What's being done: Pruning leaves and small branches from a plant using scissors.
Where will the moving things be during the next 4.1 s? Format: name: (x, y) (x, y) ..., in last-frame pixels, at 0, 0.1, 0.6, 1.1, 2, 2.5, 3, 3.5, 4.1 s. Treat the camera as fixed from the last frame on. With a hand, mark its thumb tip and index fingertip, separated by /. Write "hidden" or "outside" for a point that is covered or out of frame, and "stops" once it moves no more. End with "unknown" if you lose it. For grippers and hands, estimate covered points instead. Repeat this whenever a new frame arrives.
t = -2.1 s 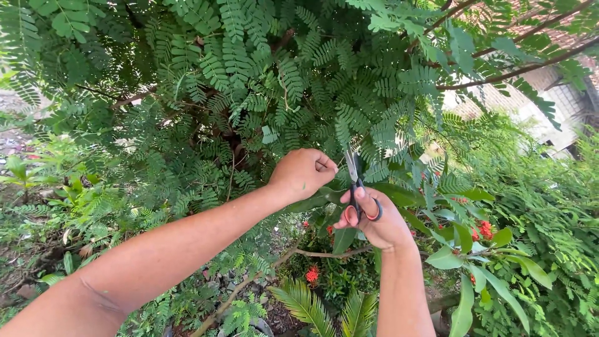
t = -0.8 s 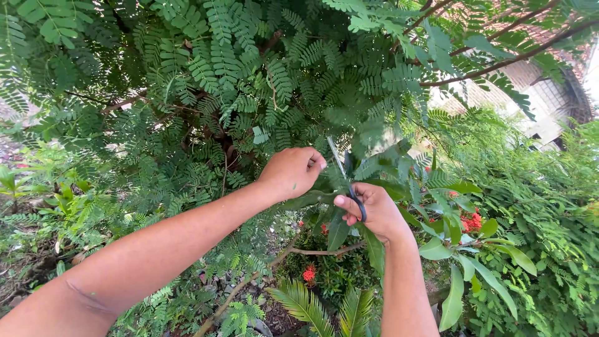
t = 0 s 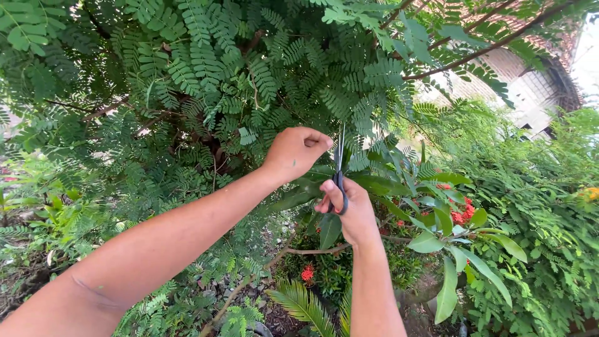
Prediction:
black-and-orange-handled scissors: (339, 172) (339, 170) (334, 172) (385, 220) (372, 166) (385, 189) (462, 215) (427, 235) (347, 206)
green feathery leaf sprig: hidden hidden hidden hidden hidden hidden hidden (354, 201) (292, 193)
left hand: (326, 147)/(327, 145) (324, 149)/(328, 146) (325, 149)/(327, 147) (349, 164)/(350, 158) (349, 151)/(347, 156) (333, 164)/(329, 142) (394, 163)/(395, 163) (344, 170)/(351, 167) (307, 176)/(309, 176)
right hand: (326, 181)/(323, 188) (327, 176)/(323, 186) (319, 178)/(321, 190) (374, 242)/(370, 239) (362, 182)/(376, 189) (376, 208)/(386, 211) (447, 239)/(446, 237) (417, 266)/(418, 254) (342, 228)/(346, 227)

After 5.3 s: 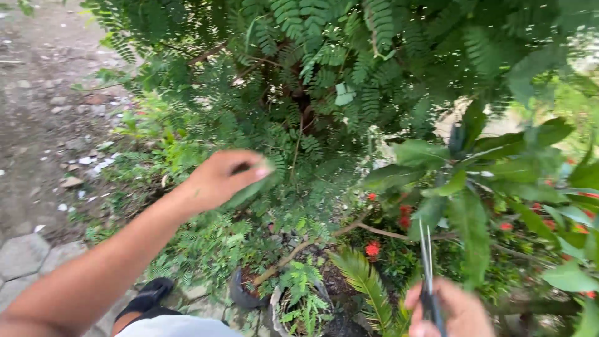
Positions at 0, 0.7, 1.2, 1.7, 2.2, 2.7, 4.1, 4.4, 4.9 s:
black-and-orange-handled scissors: (429, 288) (305, 265) (248, 212) (264, 225) (328, 223) (321, 245) (301, 234) (295, 238) (281, 230)
left hand: (262, 174)/(267, 170) (156, 268)/(153, 259) (128, 107)/(128, 100) (161, 73)/(168, 63) (256, 196)/(262, 193) (278, 181)/(285, 183) (285, 215)/(275, 221) (283, 218)/(272, 228) (260, 217)/(242, 227)
right hand: (409, 331)/(410, 300) (298, 284)/(296, 276) (231, 234)/(234, 223) (244, 243)/(250, 232) (312, 232)/(315, 230) (314, 258)/(314, 258) (293, 238)/(296, 246) (289, 244)/(292, 247) (276, 237)/(274, 241)

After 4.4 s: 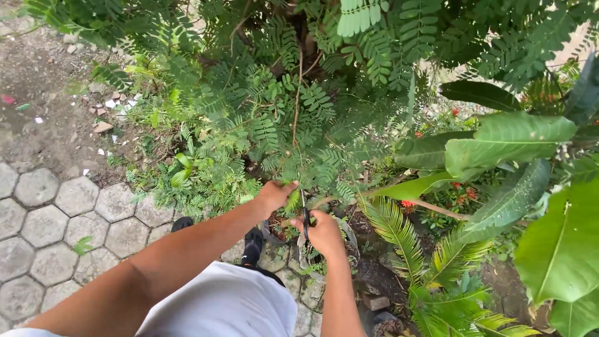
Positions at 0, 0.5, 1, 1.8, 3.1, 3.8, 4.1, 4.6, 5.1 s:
black-and-orange-handled scissors: (305, 213) (288, 203) (285, 198) (353, 190) (298, 191) (296, 225) (280, 205) (267, 191) (262, 188)
left hand: (295, 183)/(285, 191) (264, 187)/(242, 200) (256, 193)/(236, 206) (187, 200)/(184, 197) (290, 187)/(287, 193) (245, 207)/(242, 217) (238, 206)/(233, 217) (232, 201)/(226, 212) (237, 205)/(230, 210)
right hand: (296, 221)/(302, 222) (281, 212)/(281, 214) (281, 212)/(286, 214) (339, 185)/(353, 184) (284, 193)/(285, 200) (289, 234)/(290, 234) (275, 215)/(278, 216) (263, 200)/(273, 205) (255, 196)/(265, 201)

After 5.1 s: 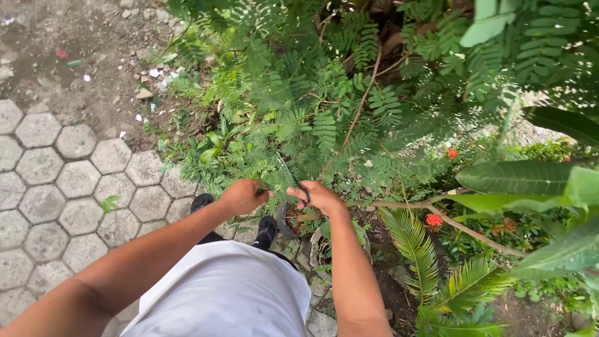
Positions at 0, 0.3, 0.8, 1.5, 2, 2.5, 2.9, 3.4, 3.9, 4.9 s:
black-and-orange-handled scissors: (295, 183) (304, 193) (332, 225) (315, 214) (296, 178) (300, 192) (290, 196) (285, 222) (278, 215) (318, 188)
small green leaf sprig: (266, 180) (245, 170) (206, 154) hidden hidden hidden hidden hidden hidden hidden
left hand: (268, 195)/(260, 199) (237, 182)/(231, 185) (213, 183)/(202, 182) (246, 171)/(242, 175) (172, 211)/(168, 205) (249, 206)/(248, 208) (275, 199)/(275, 201) (267, 201)/(262, 200) (248, 192)/(245, 190) unknown
right hand: (288, 190)/(295, 196) (298, 201)/(303, 207) (326, 230)/(319, 231) (303, 221)/(305, 222) (280, 179)/(295, 179) (281, 191)/(288, 191) (271, 204)/(277, 202) (276, 229)/(282, 238) (270, 222)/(274, 229) (298, 214)/(298, 190)

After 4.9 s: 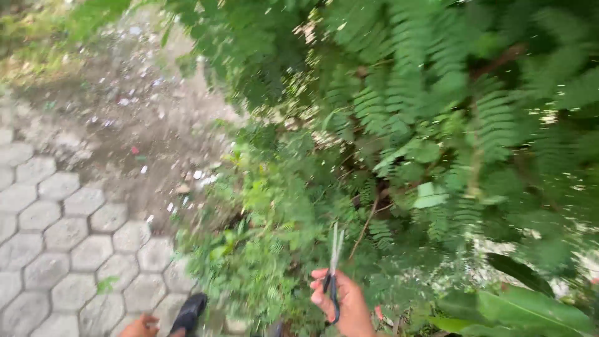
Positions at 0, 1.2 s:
black-and-orange-handled scissors: (332, 274) (303, 271)
right hand: (313, 296)/(315, 274) (272, 285)/(288, 268)

